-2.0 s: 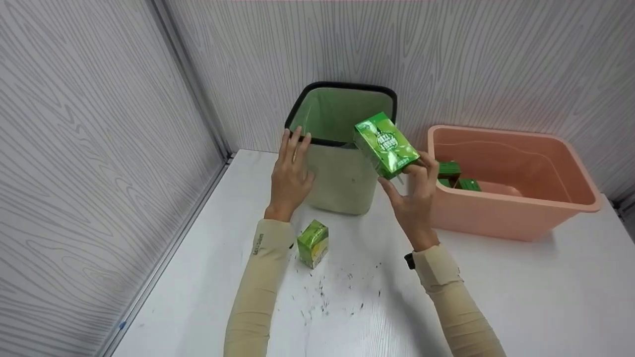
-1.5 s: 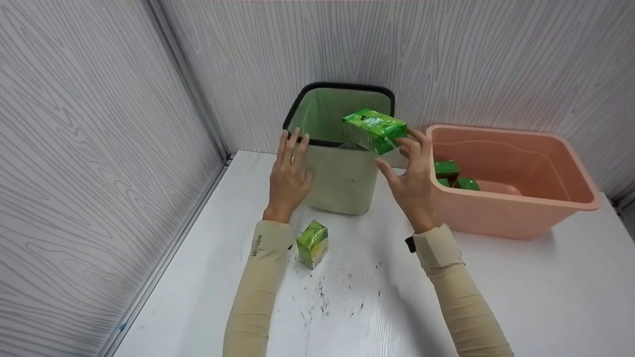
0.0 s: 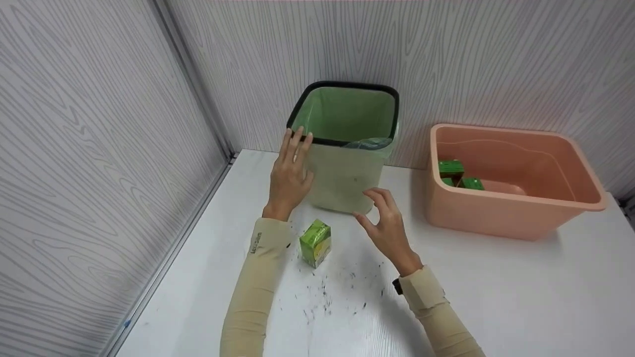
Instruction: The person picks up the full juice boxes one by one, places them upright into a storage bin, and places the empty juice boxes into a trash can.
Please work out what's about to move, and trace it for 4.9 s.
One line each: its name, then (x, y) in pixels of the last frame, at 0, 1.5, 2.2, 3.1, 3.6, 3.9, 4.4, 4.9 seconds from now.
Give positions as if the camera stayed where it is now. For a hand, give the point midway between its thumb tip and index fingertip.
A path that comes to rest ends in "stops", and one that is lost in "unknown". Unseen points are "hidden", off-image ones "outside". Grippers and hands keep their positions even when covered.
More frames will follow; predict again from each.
green, yellow and white juice box: (316, 243) (316, 243) (316, 241) (325, 229) (324, 224) (326, 217) (338, 204) (345, 197)
right hand: (354, 198) (316, 224) (310, 227) (326, 217) (329, 217) (333, 216) (347, 208) (354, 208)

